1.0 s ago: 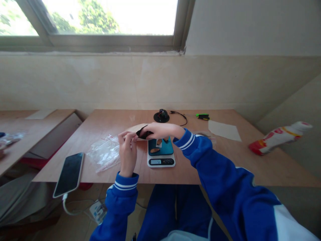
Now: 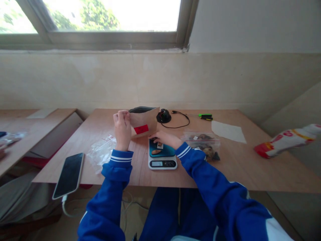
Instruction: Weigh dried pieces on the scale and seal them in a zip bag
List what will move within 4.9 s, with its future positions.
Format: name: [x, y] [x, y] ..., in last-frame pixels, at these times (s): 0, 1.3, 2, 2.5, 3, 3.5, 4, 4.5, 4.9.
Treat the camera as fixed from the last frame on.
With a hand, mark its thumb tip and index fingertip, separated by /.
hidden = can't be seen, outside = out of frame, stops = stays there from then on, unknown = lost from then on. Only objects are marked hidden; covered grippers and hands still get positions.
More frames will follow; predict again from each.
brown paper pouch with red label: [143, 121] [142, 128] [142, 132] [141, 132] [140, 132] [140, 131] [145, 126] [134, 117] [132, 119]
few dried brown pieces: hidden hidden hidden [153, 136] [151, 135] [153, 131] [164, 125] [170, 148] [173, 145]
left hand: [128, 115]/[129, 114] [137, 133]/[143, 131] [143, 142]/[149, 141] [140, 141]/[146, 140] [138, 141]/[143, 139] [137, 138]/[142, 137] [134, 126]/[136, 125] [120, 111]/[120, 110] [122, 115]/[120, 110]
right hand: [155, 140]/[148, 140] [150, 126]/[145, 130] unknown

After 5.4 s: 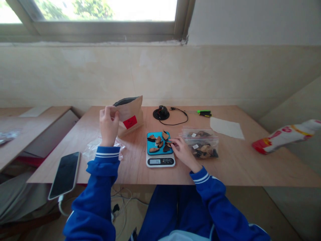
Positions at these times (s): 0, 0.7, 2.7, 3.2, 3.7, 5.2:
brown paper pouch with red label: [129, 116] [129, 116] [128, 129] [130, 130] [129, 130] [132, 116]
left hand: [117, 113]/[116, 109] [118, 113]/[115, 106] [133, 137]/[139, 132] [137, 145]/[145, 140] [134, 141]/[134, 141] [122, 108]/[116, 108]
right hand: [171, 144]/[168, 141] [181, 144]/[176, 144] [145, 125]/[136, 131] unknown

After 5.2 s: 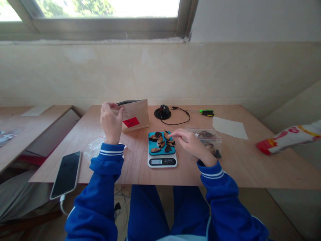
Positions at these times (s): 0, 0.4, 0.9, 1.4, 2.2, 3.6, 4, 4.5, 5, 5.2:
clear zip bag: hidden hidden hidden hidden [109, 148] [161, 142] [156, 148] [134, 136] [131, 139] [132, 140]
left hand: [123, 108]/[118, 107] [126, 106]/[123, 107] [125, 107]/[122, 104] [115, 138]/[113, 131] [117, 150]/[115, 151] [142, 159]/[140, 165] [162, 165]/[163, 152] [130, 143]/[131, 140] [129, 147]/[131, 144] [130, 148]/[131, 145]
right hand: [178, 137]/[169, 138] [194, 154]/[185, 152] [192, 155]/[183, 153] [195, 155]/[186, 154] [184, 158]/[175, 157] [182, 144]/[180, 141] [169, 138]/[165, 138] [157, 156]/[155, 135] [159, 146]/[157, 138] [160, 144]/[159, 141]

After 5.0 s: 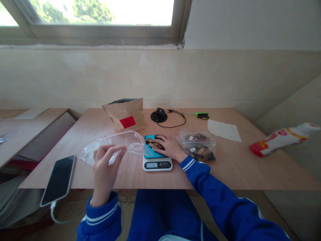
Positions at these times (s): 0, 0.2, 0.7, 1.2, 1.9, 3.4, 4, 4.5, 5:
clear zip bag: [125, 143] [126, 144] [139, 142] [157, 148] [159, 157] [136, 145] [136, 146] [151, 149] [150, 149]
bunch of dried brown pieces: [156, 144] [158, 144] [164, 142] [159, 135] [160, 144] [137, 143] [135, 146] [150, 152] [150, 148]
small handful of dried brown pieces: hidden hidden hidden hidden hidden [159, 146] [158, 142] [150, 136] [152, 140]
left hand: [123, 151]/[125, 148] [124, 152]/[125, 148] [137, 147]/[140, 144] [154, 144]/[157, 142] [158, 150]/[163, 147] [132, 146]/[132, 143] [132, 149]/[132, 145] [148, 148]/[149, 144] [149, 150]/[149, 147]
right hand: [154, 149]/[153, 141] [155, 147]/[155, 144] [163, 132]/[161, 133] [154, 123]/[151, 131] [151, 141]/[154, 146] [154, 151]/[151, 136] [154, 141]/[154, 141] [149, 122]/[146, 126] [158, 155]/[161, 138]

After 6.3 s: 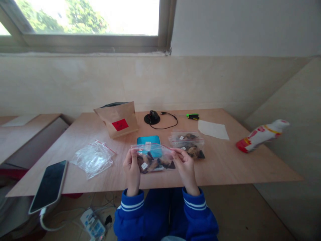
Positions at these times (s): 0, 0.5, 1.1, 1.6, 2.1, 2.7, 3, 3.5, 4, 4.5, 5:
clear zip bag: [154, 159] [158, 164] [158, 163] [156, 161] [154, 163] [156, 163] stops
left hand: [134, 150]/[141, 152] [138, 154]/[143, 157] [139, 153]/[140, 156] [136, 155]/[139, 156] [136, 154]/[139, 156] [142, 156]/[143, 157] [145, 157]/[146, 157] [146, 159]/[146, 159] [152, 165]/[153, 165] [153, 165]/[153, 165] [144, 158]/[149, 159]
right hand: [172, 152]/[170, 150] [178, 149]/[176, 150] [176, 150]/[174, 149] [177, 148]/[175, 150] [169, 151]/[167, 153] [167, 154]/[165, 155] [162, 157]/[162, 159] [163, 158]/[162, 161] [158, 164]/[158, 165] [157, 164]/[157, 164] [165, 154]/[157, 157]

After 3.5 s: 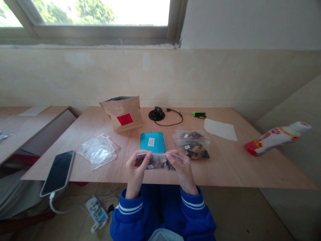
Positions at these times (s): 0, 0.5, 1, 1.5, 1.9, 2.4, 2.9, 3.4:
clear zip bag: [158, 161] [158, 164] [158, 164] [158, 162] [158, 165] [179, 152] [187, 145] [190, 145]
bunch of dried brown pieces: [158, 163] [158, 165] [158, 165] [158, 163] [158, 169] [178, 158] [186, 150] [188, 150]
left hand: [149, 154]/[149, 155] [155, 160]/[156, 161] [156, 160]/[156, 161] [147, 153]/[152, 155] [137, 151]/[147, 160] [142, 148]/[150, 154] [128, 144]/[136, 148] [125, 108]/[124, 96]
right hand: [166, 154]/[165, 157] [161, 161]/[161, 161] [160, 160]/[160, 161] [169, 151]/[161, 154] [178, 150]/[164, 155] [198, 138]/[189, 148] [189, 141]/[192, 132] [183, 139]/[187, 131]

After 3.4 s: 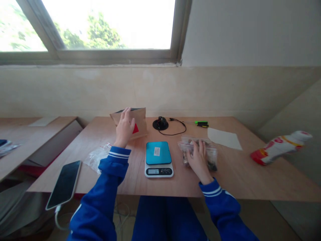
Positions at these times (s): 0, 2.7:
brown paper pouch with red label: [131, 123] [134, 143]
left hand: [134, 119]/[133, 108] [144, 155]/[147, 153]

